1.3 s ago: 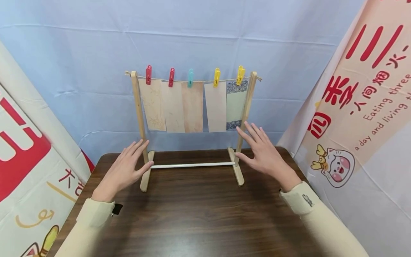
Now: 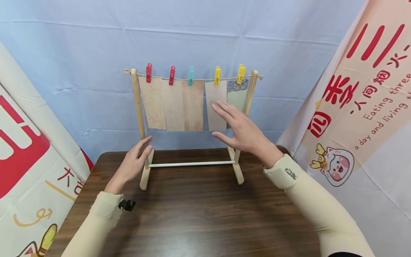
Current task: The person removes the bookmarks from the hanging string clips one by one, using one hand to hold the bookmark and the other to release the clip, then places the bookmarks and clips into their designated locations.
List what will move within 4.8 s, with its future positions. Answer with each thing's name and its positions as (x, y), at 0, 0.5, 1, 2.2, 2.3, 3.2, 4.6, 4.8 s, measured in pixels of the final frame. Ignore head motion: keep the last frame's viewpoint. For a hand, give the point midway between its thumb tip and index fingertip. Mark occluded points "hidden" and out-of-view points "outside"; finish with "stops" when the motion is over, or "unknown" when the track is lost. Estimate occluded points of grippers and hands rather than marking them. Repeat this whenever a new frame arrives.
left hand: (156, 141) (156, 139) (154, 136) (151, 131) (151, 131) (153, 129) (152, 131) (151, 132)
right hand: (219, 121) (207, 114) (195, 106) (170, 89) (168, 87) (156, 76) (153, 70) (153, 69)

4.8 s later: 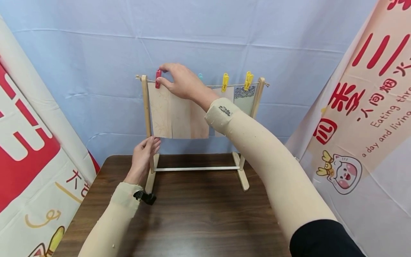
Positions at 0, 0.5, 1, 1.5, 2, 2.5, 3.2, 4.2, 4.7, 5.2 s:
cream paper bookmark: (161, 111) (160, 111) (158, 110) (158, 110) (160, 111) (160, 111) (159, 113) (159, 114) (157, 116) (156, 119)
red clothespin: (159, 79) (158, 79) (157, 79) (158, 78) (160, 79) (161, 78) (161, 78) (161, 74) (163, 73) (166, 75)
left hand: (158, 136) (160, 137) (159, 136) (158, 136) (158, 136) (158, 136) (157, 138) (156, 140) (156, 142) (154, 144)
right hand: (163, 75) (163, 76) (162, 75) (163, 75) (165, 75) (165, 74) (166, 73) (167, 71) (171, 70) (172, 74)

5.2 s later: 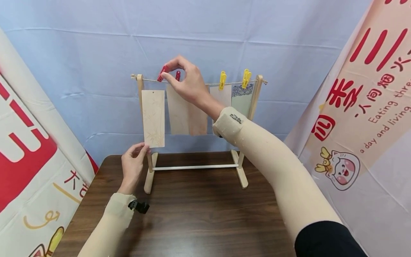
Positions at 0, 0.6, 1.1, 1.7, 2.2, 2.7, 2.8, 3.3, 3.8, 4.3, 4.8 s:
cream paper bookmark: (153, 119) (152, 123) (152, 126) (151, 130) (149, 133) (145, 136) (145, 137) (141, 140) (140, 143) (137, 148) (134, 149)
red clothespin: (162, 74) (168, 77) (172, 79) (179, 83) (186, 89) (192, 96) (194, 98) (200, 106) (210, 113) (218, 120) (228, 128)
left hand: (152, 145) (151, 148) (151, 151) (151, 154) (149, 157) (146, 160) (145, 161) (142, 164) (140, 167) (137, 172) (133, 175)
right hand: (169, 73) (175, 78) (179, 78) (185, 84) (192, 90) (198, 96) (199, 97) (208, 106) (217, 111) (226, 119) (235, 128)

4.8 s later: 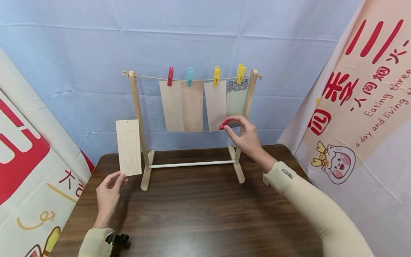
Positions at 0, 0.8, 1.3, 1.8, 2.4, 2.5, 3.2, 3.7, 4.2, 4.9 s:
cream paper bookmark: (129, 148) (126, 153) (128, 156) (128, 159) (130, 162) (130, 163) (131, 166) (132, 168) (132, 171) (132, 174)
red clothespin: (223, 125) (235, 135) (243, 142) (248, 148) (253, 154) (253, 155) (253, 161) (253, 165) (252, 168) (251, 170)
left hand: (128, 173) (124, 178) (124, 181) (124, 183) (124, 185) (125, 185) (125, 187) stops
right hand: (230, 124) (241, 134) (249, 141) (252, 147) (254, 154) (255, 155) (255, 161) (256, 165) (255, 168) (254, 169)

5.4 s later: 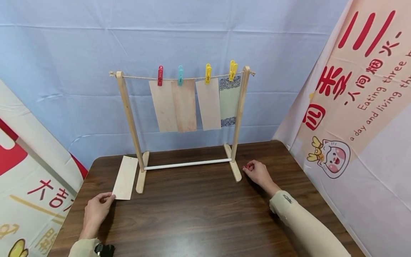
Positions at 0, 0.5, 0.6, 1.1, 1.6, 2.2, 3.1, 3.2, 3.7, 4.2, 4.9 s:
cream paper bookmark: (125, 178) (125, 179) (125, 179) (126, 179) (126, 182) (123, 187) stops
left hand: (117, 194) (118, 195) (118, 195) (118, 196) (118, 196) (121, 192) (133, 176) (135, 175) (140, 169) (145, 166) (148, 163)
right hand: (250, 168) (249, 168) (250, 168) (250, 167) (250, 163) (247, 160) (238, 151) (237, 150) (234, 147) (230, 143) (225, 139)

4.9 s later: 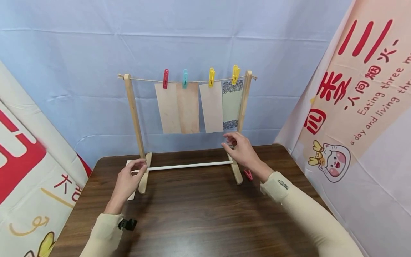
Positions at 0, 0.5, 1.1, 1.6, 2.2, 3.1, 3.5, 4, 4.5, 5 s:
left hand: (152, 163) (152, 160) (155, 156) (157, 153) (160, 149) (162, 142) (163, 140) (164, 138) (167, 136) (169, 133)
right hand: (227, 141) (224, 138) (220, 132) (216, 128) (213, 122) (205, 111) (201, 106) (195, 99) (189, 94) (185, 91)

